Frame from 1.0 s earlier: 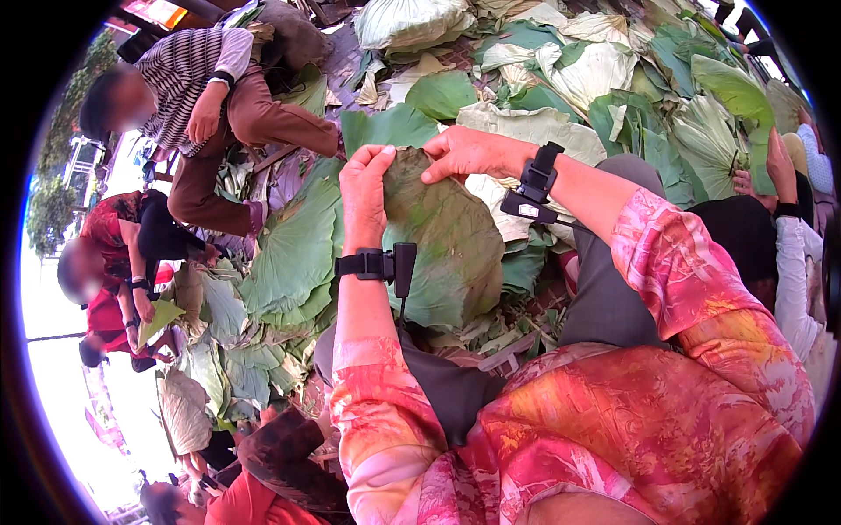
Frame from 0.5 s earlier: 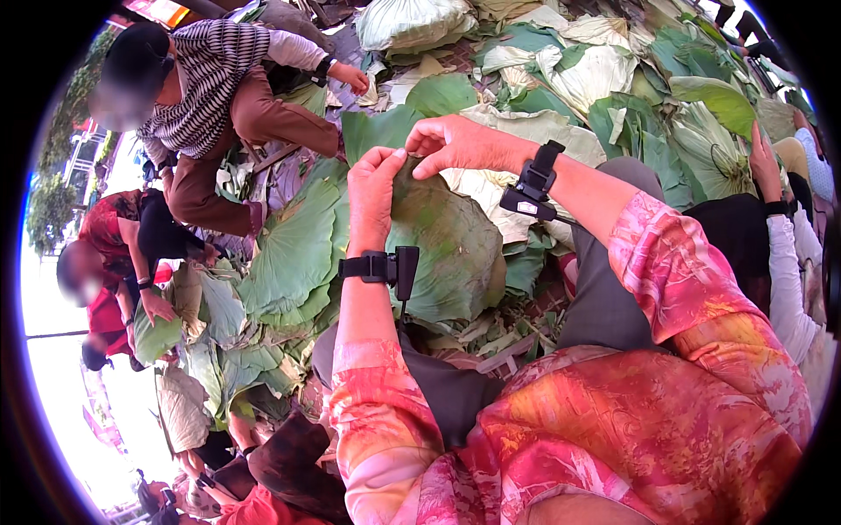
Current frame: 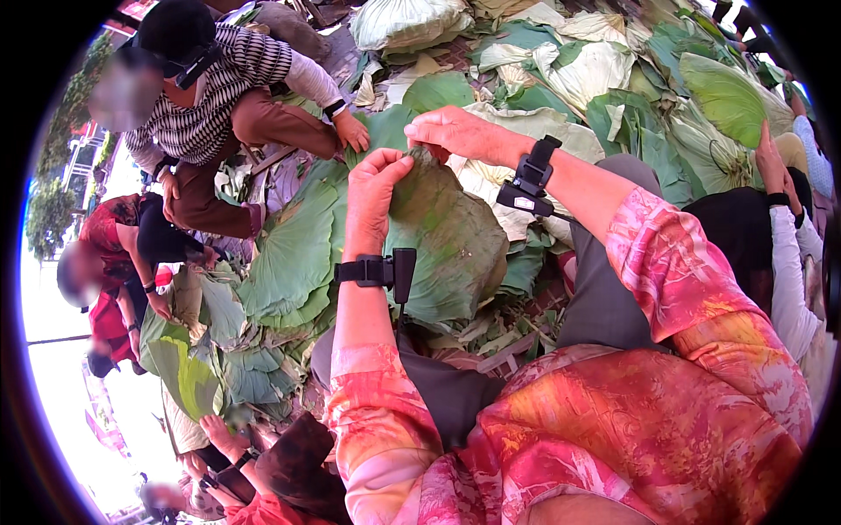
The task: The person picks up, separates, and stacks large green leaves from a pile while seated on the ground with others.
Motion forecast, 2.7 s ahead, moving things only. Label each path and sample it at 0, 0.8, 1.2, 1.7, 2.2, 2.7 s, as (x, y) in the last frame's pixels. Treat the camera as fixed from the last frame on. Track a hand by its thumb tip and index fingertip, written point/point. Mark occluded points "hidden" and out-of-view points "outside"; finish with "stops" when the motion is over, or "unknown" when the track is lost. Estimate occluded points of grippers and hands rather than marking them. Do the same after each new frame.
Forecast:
left hand: (408, 161)/(407, 159) (402, 158)/(405, 159) (403, 162)/(405, 162) (392, 155)/(392, 155) (410, 168)/(411, 167) (411, 161)/(412, 162)
right hand: (409, 138)/(419, 152) (414, 156)/(415, 157) (412, 158)/(415, 161) (405, 148)/(404, 153) (408, 157)/(413, 158) (407, 146)/(414, 154)

